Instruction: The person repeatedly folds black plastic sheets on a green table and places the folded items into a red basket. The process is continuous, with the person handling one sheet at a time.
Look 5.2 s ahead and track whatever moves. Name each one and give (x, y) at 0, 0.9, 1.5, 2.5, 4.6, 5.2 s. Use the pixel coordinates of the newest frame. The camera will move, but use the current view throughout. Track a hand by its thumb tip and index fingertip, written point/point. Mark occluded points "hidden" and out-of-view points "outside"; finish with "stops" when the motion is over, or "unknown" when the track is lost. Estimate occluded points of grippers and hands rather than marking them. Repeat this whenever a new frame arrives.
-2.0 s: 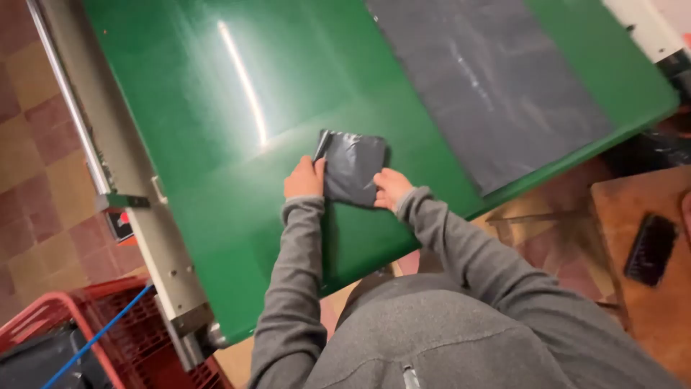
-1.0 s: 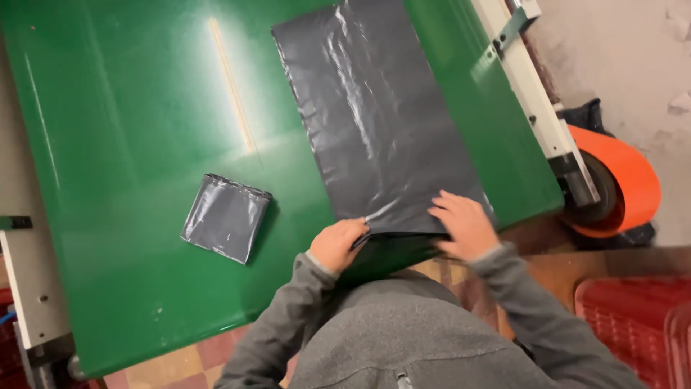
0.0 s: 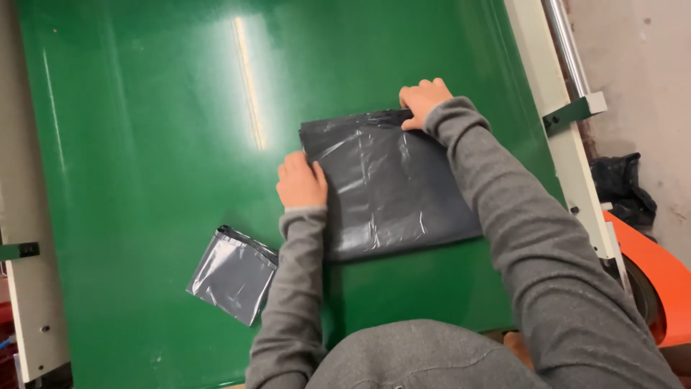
black plastic sheet: (232, 274) (232, 274) (232, 274) (263, 290) hidden hidden
black plastic sheet: (389, 186) (398, 220) (431, 228) (286, 231) outside hidden
left hand: (317, 161)/(307, 160) (354, 271)/(355, 253) (404, 213)/(391, 215) (231, 248)/(218, 238) (367, 372)/(370, 358) outside
right hand: (402, 127)/(403, 104) (420, 257)/(415, 244) (451, 255)/(445, 237) (284, 256)/(290, 234) outside outside

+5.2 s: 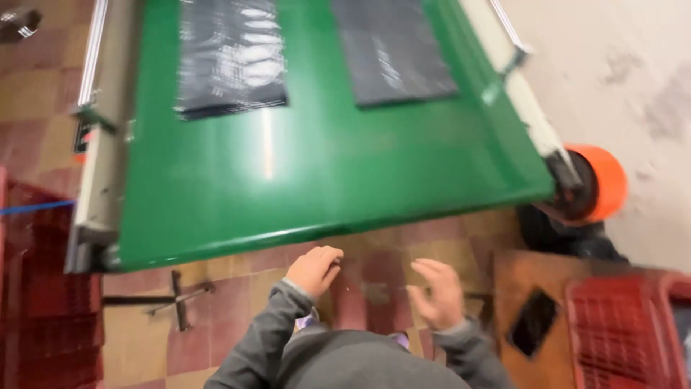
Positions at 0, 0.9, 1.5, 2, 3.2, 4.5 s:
black plastic sheet: (231, 56) (212, 132) (220, 144) (255, 129) (232, 135) (284, 141)
left hand: (337, 269)/(340, 257) (264, 218)/(256, 204) (219, 240)/(220, 233) (198, 104)/(193, 104) (196, 151)/(194, 148) (339, 207)/(348, 173)
right hand: (417, 286)/(422, 265) (287, 208)/(279, 187) (316, 219)/(301, 213) (287, 84)/(291, 80) (292, 160)/(285, 153) (371, 213)/(378, 178)

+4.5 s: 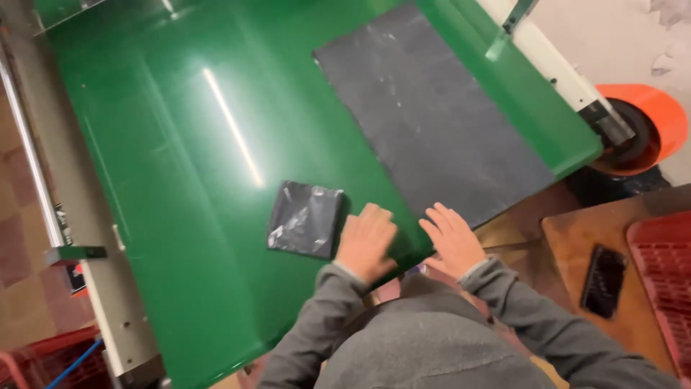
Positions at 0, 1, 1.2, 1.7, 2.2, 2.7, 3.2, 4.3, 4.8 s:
black plastic sheet: (432, 124) (405, 137) (393, 141) (399, 135) (415, 147) (439, 158) (446, 151) (313, 221) (500, 297)
left hand: (387, 264)/(385, 226) (331, 122)/(327, 117) (321, 121)/(307, 121) (371, 129)/(370, 125) (397, 181)/(372, 158) (443, 181)/(438, 181) (427, 139)/(411, 135) unknown
right hand: (423, 260)/(420, 222) (424, 71)/(423, 62) (400, 75)/(396, 64) (400, 77)/(393, 66) (466, 149)/(460, 141) (454, 197)/(438, 186) (465, 168)/(470, 168) (330, 224)/(340, 188) (515, 310)/(531, 281)

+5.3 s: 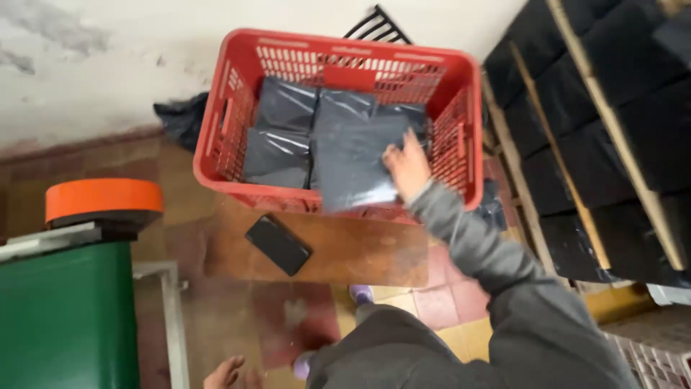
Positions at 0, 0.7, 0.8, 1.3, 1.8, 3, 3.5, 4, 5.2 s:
black plastic sheet: (358, 162) (393, 140) (384, 134) hidden hidden hidden hidden hidden hidden
left hand: (254, 367)/(240, 362) (269, 377)/(246, 371) (267, 370)/(245, 362) outside outside outside outside outside outside
right hand: (392, 151)/(389, 136) (379, 109)/(387, 93) (378, 98)/(386, 79) outside outside outside outside outside outside

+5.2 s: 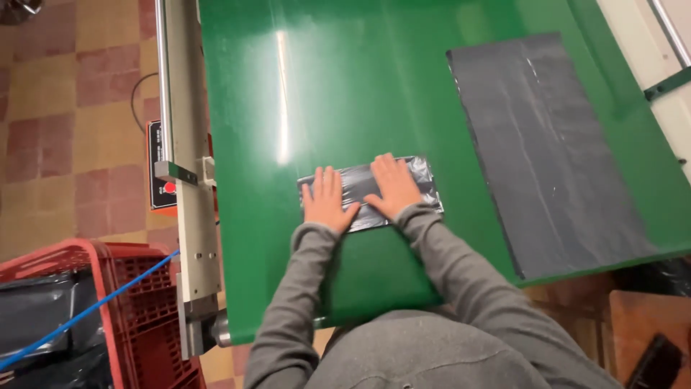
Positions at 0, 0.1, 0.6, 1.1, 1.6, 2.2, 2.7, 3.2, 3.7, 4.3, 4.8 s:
black plastic sheet: (367, 194) (360, 194) (395, 218) (402, 206) stops
black plastic sheet: (545, 153) (545, 153) (545, 153) (545, 153) (523, 154) (518, 176) (481, 173) (492, 165) (513, 186) (542, 201) (551, 195)
left hand: (358, 205)/(337, 172) (343, 227)/(321, 185) (364, 222)/(366, 238) (372, 196)/(358, 194) (519, 280)/(533, 242) (529, 236)/(527, 228) (449, 116)/(436, 115) (534, 146)/(518, 124) (479, 169)/(466, 165) (558, 212)/(544, 221) (553, 175)/(538, 163)
right hand: (367, 196)/(374, 160) (386, 187)/(399, 151) (389, 260)/(381, 251) (424, 223)/(417, 220) (524, 273)/(535, 248) (657, 230)/(653, 219) (537, 97)/(536, 90) (528, 103)/(526, 95) (587, 199)/(586, 194) (551, 247)/(546, 233) (575, 214)/(574, 214)

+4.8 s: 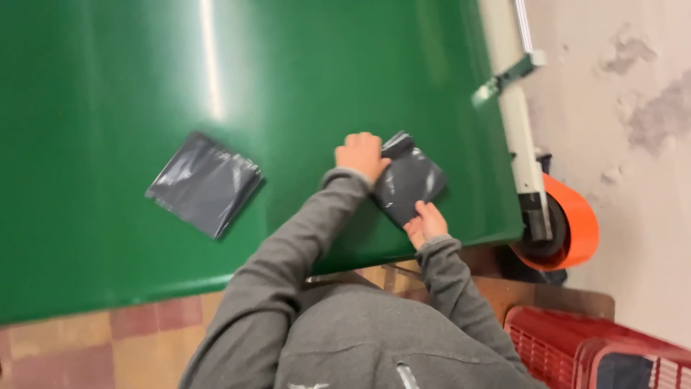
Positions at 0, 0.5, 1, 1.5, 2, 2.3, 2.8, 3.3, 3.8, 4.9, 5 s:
black plastic sheet: (204, 185) (204, 185) (223, 218) (305, 266) hidden hidden hidden hidden hidden hidden hidden
black plastic sheet: (409, 180) (263, 171) (250, 181) (302, 248) outside (598, 364) (644, 382) hidden hidden hidden hidden
black plastic sheet: hidden hidden hidden hidden hidden hidden hidden (77, 108) (35, 181) (65, 163) (115, 150)
left hand: (389, 162)/(377, 148) (213, 171)/(199, 165) (216, 168)/(198, 151) (299, 256)/(317, 243) (470, 365)/(494, 359) (382, 318)/(393, 309) (412, 340)/(422, 325) (325, 336)/(326, 323) (179, 276)/(154, 239) (57, 203)/(58, 190) (53, 130)/(55, 118)
right hand: (420, 202)/(420, 201) (277, 201)/(288, 172) (240, 204)/(272, 170) (319, 270)/(345, 235) outside (615, 388)/outside outside (343, 354)/(341, 334) (195, 276)/(186, 231) (239, 191)/(241, 178) (227, 125)/(231, 113)

